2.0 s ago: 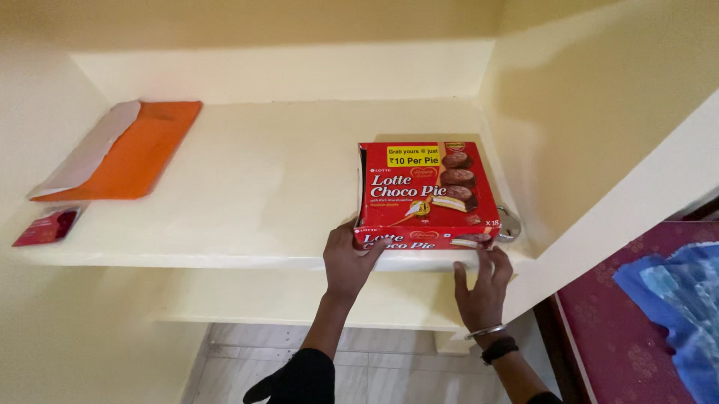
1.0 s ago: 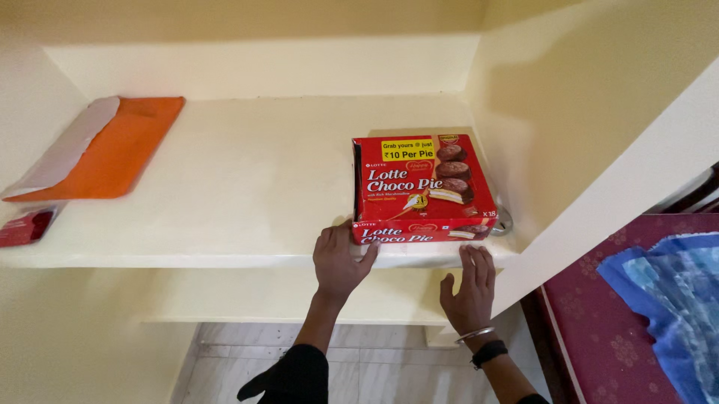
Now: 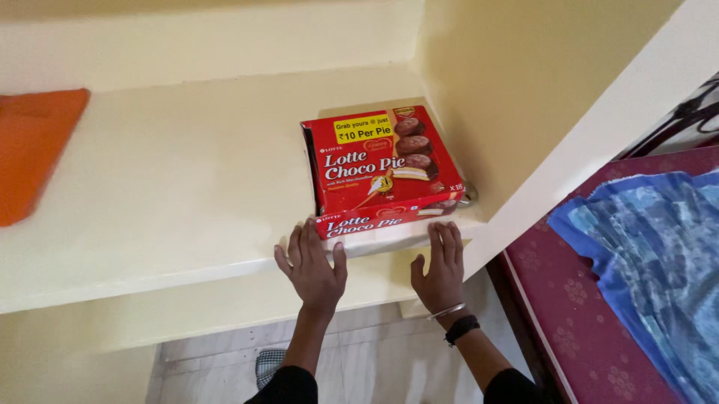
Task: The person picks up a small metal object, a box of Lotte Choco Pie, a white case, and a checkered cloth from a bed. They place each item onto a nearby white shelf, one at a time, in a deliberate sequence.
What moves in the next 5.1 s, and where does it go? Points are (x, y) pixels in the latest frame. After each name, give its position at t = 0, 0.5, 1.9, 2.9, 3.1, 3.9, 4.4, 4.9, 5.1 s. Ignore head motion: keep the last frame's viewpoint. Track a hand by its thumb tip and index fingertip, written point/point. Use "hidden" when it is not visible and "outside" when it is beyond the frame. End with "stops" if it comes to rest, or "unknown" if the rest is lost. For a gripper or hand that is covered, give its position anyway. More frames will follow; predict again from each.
left hand: (339, 241)/(311, 218) (322, 238)/(288, 216) (439, 242)/(404, 196) (548, 293)/(532, 236) (576, 311)/(561, 250) (650, 389)/(649, 316) outside outside outside
right hand: (422, 257)/(432, 224) (405, 253)/(409, 211) (482, 271)/(500, 225) (604, 359)/(654, 326) (626, 384)/(686, 360) outside outside outside outside

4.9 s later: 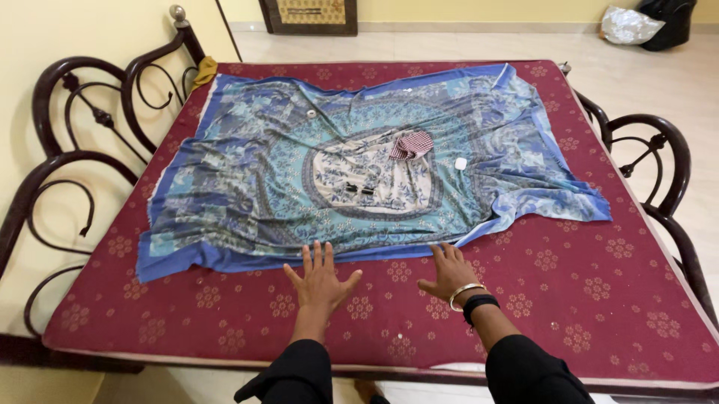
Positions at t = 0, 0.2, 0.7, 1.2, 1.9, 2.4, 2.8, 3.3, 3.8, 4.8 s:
small white earbud case: (461, 163) (461, 163) (461, 163) (461, 163) (461, 163) (461, 163) (471, 166) (466, 174) (468, 201) (464, 231)
left hand: (364, 269)/(326, 236) (366, 257)/(330, 226) (382, 262)/(358, 225) (403, 250)/(385, 213) (439, 215)/(425, 177) (445, 206)/(439, 169) (443, 216)/(437, 183) (441, 205)/(440, 178) (460, 222)/(463, 205) (460, 260)/(460, 239)
right hand: (417, 283)/(431, 239) (419, 272)/(433, 230) (429, 267)/(443, 231) (444, 264)/(456, 232) (474, 234)/(481, 208) (474, 211)/(479, 191) (470, 191)/(474, 173) (467, 196)/(464, 183) (465, 215)/(468, 207) (459, 245)/(462, 235)

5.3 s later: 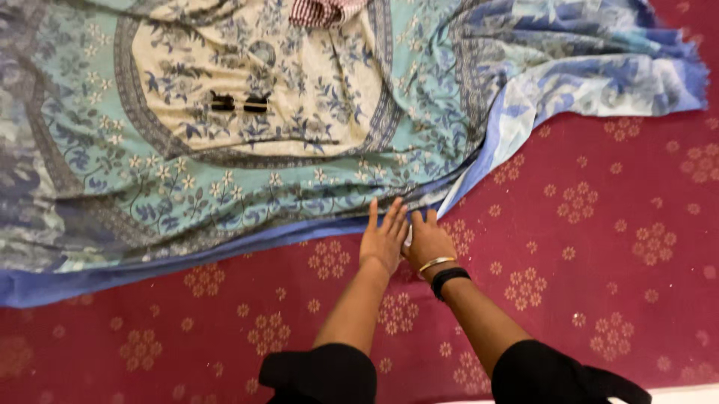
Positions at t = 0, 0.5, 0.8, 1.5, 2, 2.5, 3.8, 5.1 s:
small white earbud case: (409, 235) (412, 247) (409, 246) (403, 238) (399, 216) (382, 175) hidden hidden
left hand: (404, 248)/(410, 215) (403, 250)/(407, 219) (400, 245)/(407, 216) (387, 236)/(399, 200) (383, 222)/(386, 175) (369, 177)/(363, 110) outside unknown
right hand: (402, 237)/(414, 217) (407, 253)/(409, 225) (408, 255)/(408, 227) (397, 244)/(397, 211) (391, 224)/(392, 187) (378, 178)/(380, 129) unknown

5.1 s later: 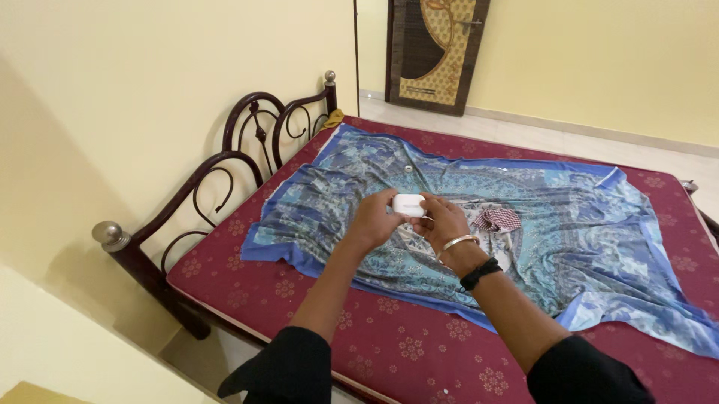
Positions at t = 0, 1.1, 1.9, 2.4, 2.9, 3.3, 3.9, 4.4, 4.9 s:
small white earbud case: (409, 205) (334, 211) (288, 221) (258, 223) (219, 237) (170, 258) (99, 300) (44, 342) outside
left hand: (412, 214)/(399, 192) (333, 220)/(319, 204) (290, 231)/(269, 218) (259, 234)/(238, 221) (220, 251)/(197, 237) (172, 270)/(146, 256) (96, 316)/(68, 301) (42, 360)/(2, 352) outside
right hand: (425, 198)/(418, 192) (352, 200)/(342, 201) (302, 207)/(294, 210) (273, 209)/(266, 212) (233, 222)/(227, 226) (187, 243)/(180, 246) (120, 280)/(115, 281) (64, 318)/(57, 319) (10, 351)/(0, 357)

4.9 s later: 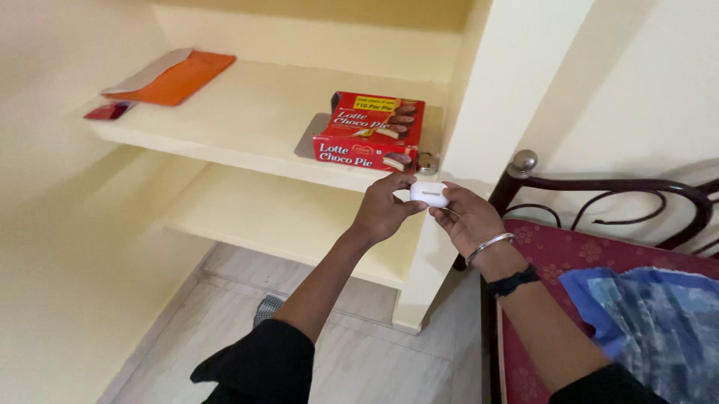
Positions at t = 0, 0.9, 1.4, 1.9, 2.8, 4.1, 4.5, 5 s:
small white earbud case: (429, 194) (365, 182) (334, 176) (297, 180) (270, 166) (298, 159) (290, 152) (284, 149)
left hand: (424, 204)/(414, 179) (362, 197)/(348, 174) (329, 189)/(319, 166) (289, 193)/(278, 171) (263, 178)/(253, 158) (290, 166)/(284, 150) (281, 159)/(276, 142) (275, 155)/(273, 139)
right hand: (451, 192)/(443, 188) (383, 179)/(376, 173) (352, 171)/(347, 168) (314, 175)/(312, 170) (285, 160)/(285, 156) (311, 155)/(310, 152) (305, 149)/(303, 146) (298, 147)/(299, 144)

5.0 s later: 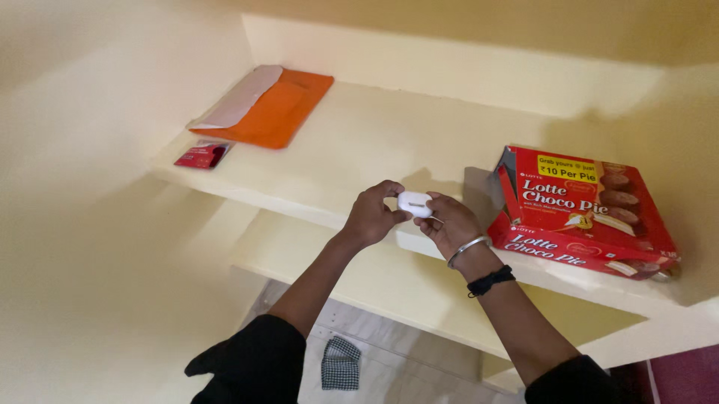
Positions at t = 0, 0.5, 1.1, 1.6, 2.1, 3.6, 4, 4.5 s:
small white earbud case: (415, 204) (417, 202) (448, 220) (452, 218) (452, 224) (469, 234) stops
left hand: (407, 215)/(400, 191) (407, 213)/(404, 187) (437, 232)/(443, 201) (443, 223)/(443, 211) (442, 233)/(442, 220) (460, 246)/(466, 216) (456, 246)/(457, 209) (449, 247)/(455, 221)
right hand: (433, 204)/(428, 197) (433, 203)/(431, 197) (458, 223)/(457, 208) (460, 227)/(461, 211) (455, 239)/(460, 224) (467, 259)/(466, 257) stops

